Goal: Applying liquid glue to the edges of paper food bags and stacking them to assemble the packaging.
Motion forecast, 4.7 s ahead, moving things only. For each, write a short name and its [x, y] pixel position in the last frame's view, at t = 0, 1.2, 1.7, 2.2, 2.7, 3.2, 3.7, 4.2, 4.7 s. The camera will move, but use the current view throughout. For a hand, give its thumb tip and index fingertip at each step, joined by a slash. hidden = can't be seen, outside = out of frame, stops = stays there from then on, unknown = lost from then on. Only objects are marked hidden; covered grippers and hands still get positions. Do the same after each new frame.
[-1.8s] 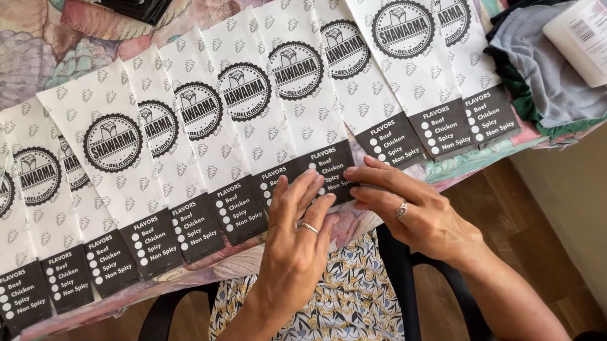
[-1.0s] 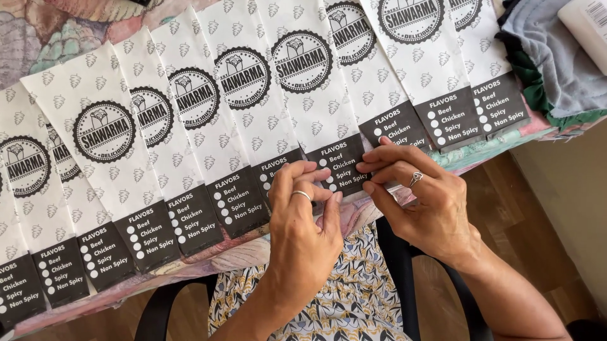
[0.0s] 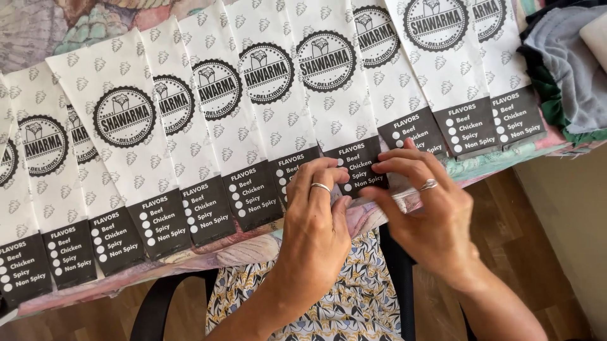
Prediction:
shawarma paper bag: [333, 87] [338, 75] stops
shawarma paper bag: [275, 99] [279, 104] [281, 105] [284, 104] [284, 103] [284, 101] [290, 88] stops
left hand: [347, 195]/[346, 179] [308, 221]/[297, 213] [303, 207]/[289, 215] [306, 205]/[291, 193] [290, 212]/[297, 200] [284, 232]/[280, 226] [274, 236]/[260, 222] [255, 227]/[252, 226] [247, 225]/[245, 213]
right hand: [369, 182]/[377, 168] [340, 214]/[330, 205] [328, 198]/[327, 199] [328, 191]/[322, 189] [314, 200]/[319, 187] [326, 202]/[303, 192] [283, 229]/[273, 217] [282, 218]/[279, 214] [269, 213]/[274, 201]

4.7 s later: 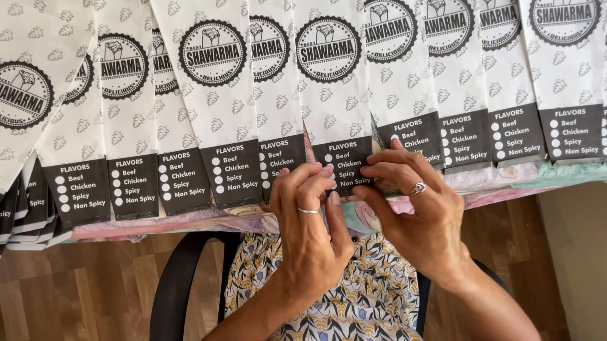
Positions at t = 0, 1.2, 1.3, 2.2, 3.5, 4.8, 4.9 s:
shawarma paper bag: [333, 81] [327, 81] [329, 82] [330, 118] stops
shawarma paper bag: [274, 79] [274, 79] [274, 79] [275, 89] [262, 92] [243, 95] [243, 95]
shawarma paper bag: [218, 83] [218, 83] [218, 83] [218, 83] [218, 83] [225, 94] [234, 94]
left hand: [329, 195]/[332, 182] [307, 207]/[328, 196] [291, 213]/[300, 203] [278, 208]/[281, 209] [277, 191]/[269, 186] [245, 223]/[236, 202] [253, 219]/[239, 203]
right hand: [355, 186]/[364, 174] [376, 183]/[360, 171] [384, 178]/[370, 168] [321, 207]/[315, 201] [311, 187]/[309, 175] [263, 221]/[255, 202] [269, 218]/[262, 204]

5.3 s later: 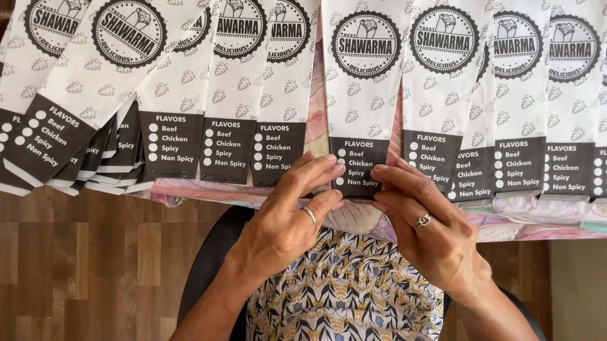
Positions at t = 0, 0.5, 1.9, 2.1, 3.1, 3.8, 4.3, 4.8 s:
shawarma paper bag: [363, 76] [368, 76] [364, 77] [393, 73] stops
shawarma paper bag: [285, 63] [285, 63] [283, 61] [301, 65] [334, 69] [332, 69] [328, 70] [326, 73]
left hand: [333, 199]/[340, 190] [343, 188]/[336, 182] [321, 178]/[315, 164] [363, 186]/[332, 155] [314, 193]/[311, 182] [320, 176]/[306, 166] [321, 175]/[300, 162] [302, 169]/[268, 136]
right hand: [383, 204]/[376, 197] [374, 188]/[379, 184] [376, 190]/[361, 173] [395, 190]/[381, 169] [355, 194]/[350, 189] [338, 183]/[345, 176] [339, 186]/[342, 180] [347, 185]/[345, 172]

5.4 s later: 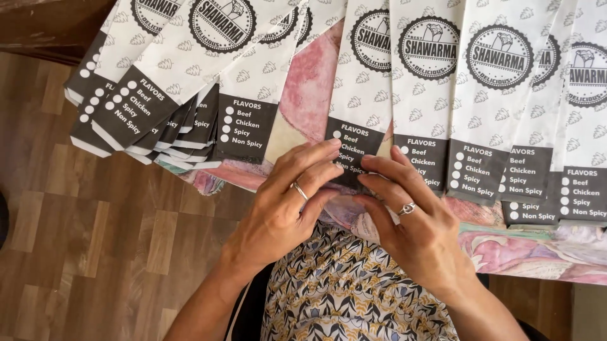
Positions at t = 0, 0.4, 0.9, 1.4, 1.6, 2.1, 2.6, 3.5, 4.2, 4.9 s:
shawarma paper bag: [365, 72] [365, 74] [363, 75] [362, 76] [360, 75] [362, 73] [367, 76] [385, 83] stops
shawarma paper bag: [265, 57] [265, 57] [265, 57] [265, 57] [265, 57] [265, 57] [299, 56] [333, 79] [332, 78] [334, 70]
left hand: [338, 189]/[341, 167] [332, 189]/[334, 181] [333, 174]/[326, 176] [322, 171]/[331, 156] [358, 178]/[329, 151] [324, 168]/[325, 150] [337, 146]/[317, 114] [294, 186]/[292, 181] [291, 173]/[288, 154] [291, 162]/[273, 145]
right hand: [359, 200]/[363, 182] [367, 199]/[370, 193] [368, 180]/[371, 187] [365, 179]/[367, 171] [364, 177]/[363, 170] [352, 184]/[366, 171] [374, 190]/[365, 172] [331, 193]/[330, 187] [321, 173]/[328, 167] [322, 173]/[336, 161]

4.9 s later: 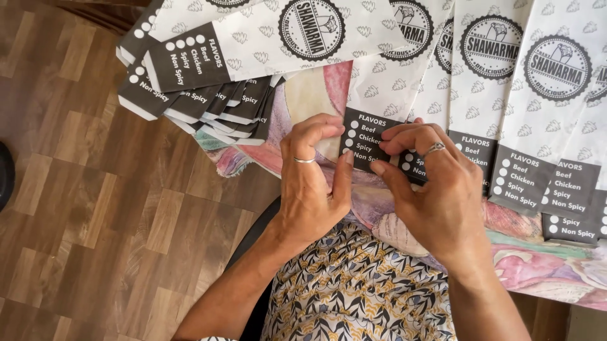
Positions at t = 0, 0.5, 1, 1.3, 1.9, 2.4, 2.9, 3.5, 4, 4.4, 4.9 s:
shawarma paper bag: [548, 97] [548, 97] [548, 97] [548, 97] [548, 97] [548, 97] [548, 97] [548, 97] [581, 199] outside outside
shawarma paper bag: [391, 64] [398, 60] [399, 70] [461, 79] [457, 73] [457, 73] [457, 73] [458, 83] [550, 112] [532, 106] [526, 123]
shawarma paper bag: [280, 37] [280, 37] [301, 32] [300, 12] stops
left hand: [343, 151]/[334, 130] [387, 163]/[351, 127] [345, 116]/[354, 74] [414, 111]/[393, 50] outside outside outside [572, 109]/[531, 26] outside/[561, 60] [563, 220]/[560, 94] [574, 173]/[553, 94]
right hand: [373, 165]/[392, 154] [388, 167]/[400, 150] [419, 184]/[421, 170] [535, 230]/[529, 195] outside outside outside outside outside outside outside

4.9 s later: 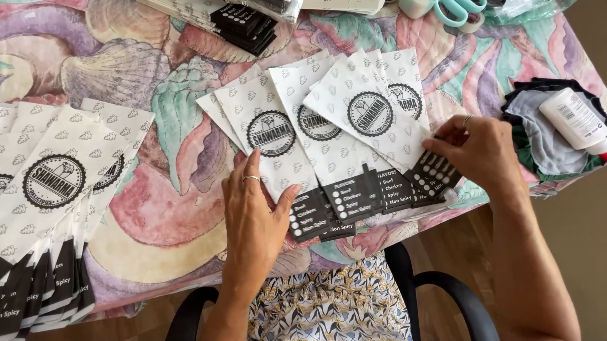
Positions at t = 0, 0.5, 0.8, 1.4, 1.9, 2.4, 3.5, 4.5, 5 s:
shawarma paper bag: [385, 128] [363, 125] hidden hidden hidden hidden hidden hidden hidden
shawarma paper bag: [280, 154] [309, 145] hidden hidden hidden hidden hidden hidden hidden
stack of shawarma paper bags: [337, 144] [343, 143] [336, 145] [433, 79] [315, 139] [318, 133] [283, 171] [322, 175] [323, 160]
left hand: [295, 187]/[251, 149] [313, 181]/[279, 143] [302, 178]/[269, 154] [292, 173]/[262, 141] [301, 176]/[272, 147] [316, 184]/[287, 153] [284, 178]/[264, 142] [245, 202]/[196, 161] [275, 176]/[236, 136]
right hand: [425, 144]/[439, 140] [387, 149]/[412, 93] [360, 163]/[371, 132] [444, 102]/[458, 62] [344, 157]/[361, 121] [332, 166]/[346, 121] [399, 223]/[396, 135] [389, 175]/[409, 148] [436, 179]/[445, 133]

